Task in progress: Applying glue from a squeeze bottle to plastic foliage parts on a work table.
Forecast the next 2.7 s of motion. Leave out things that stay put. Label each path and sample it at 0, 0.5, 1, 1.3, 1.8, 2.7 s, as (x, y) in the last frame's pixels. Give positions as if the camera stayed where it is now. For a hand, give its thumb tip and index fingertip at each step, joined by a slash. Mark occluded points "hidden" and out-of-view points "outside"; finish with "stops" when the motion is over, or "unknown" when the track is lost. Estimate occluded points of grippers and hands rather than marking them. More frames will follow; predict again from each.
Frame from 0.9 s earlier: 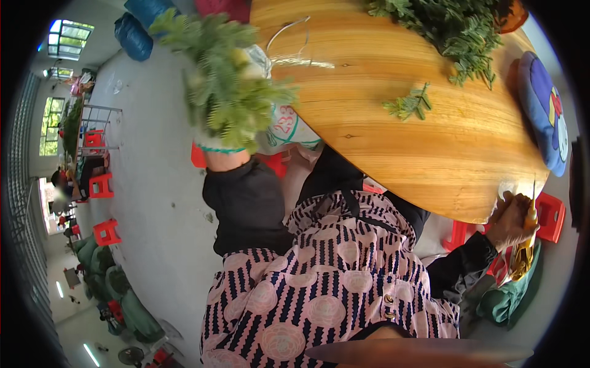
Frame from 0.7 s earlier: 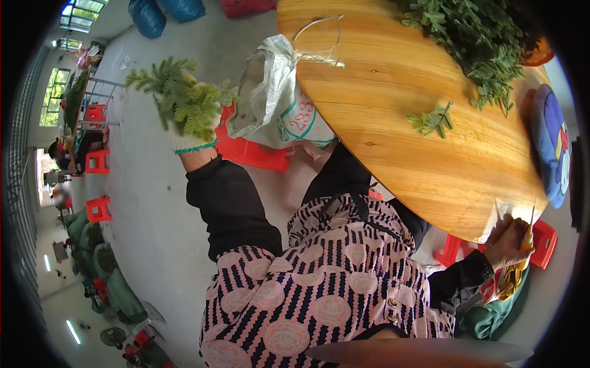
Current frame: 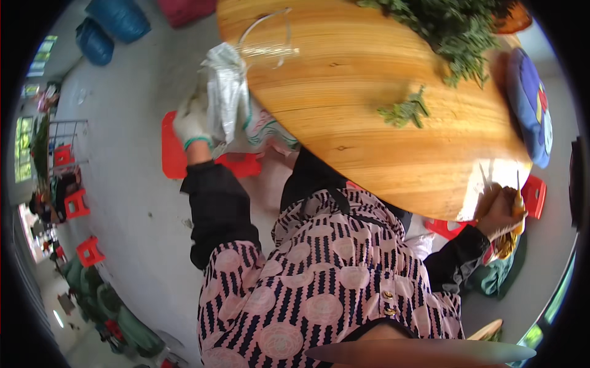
small green plastic sprig: (405, 110) (407, 98) hidden hidden hidden hidden
yellow glue squeeze bottle: (518, 208) (517, 198) (516, 202) (522, 187) (502, 128) (501, 125)
left hand: (195, 99)/(193, 96) (385, 113)/(398, 94) (197, 111)/(196, 104) (223, 46)/(217, 21) (429, 72)/(436, 57) (376, 38)/(392, 27)
right hand: (524, 212)/(517, 193) (523, 203)/(516, 186) (521, 205)/(515, 190) (524, 185)/(521, 173) (503, 118)/(493, 111) (499, 117)/(490, 110)

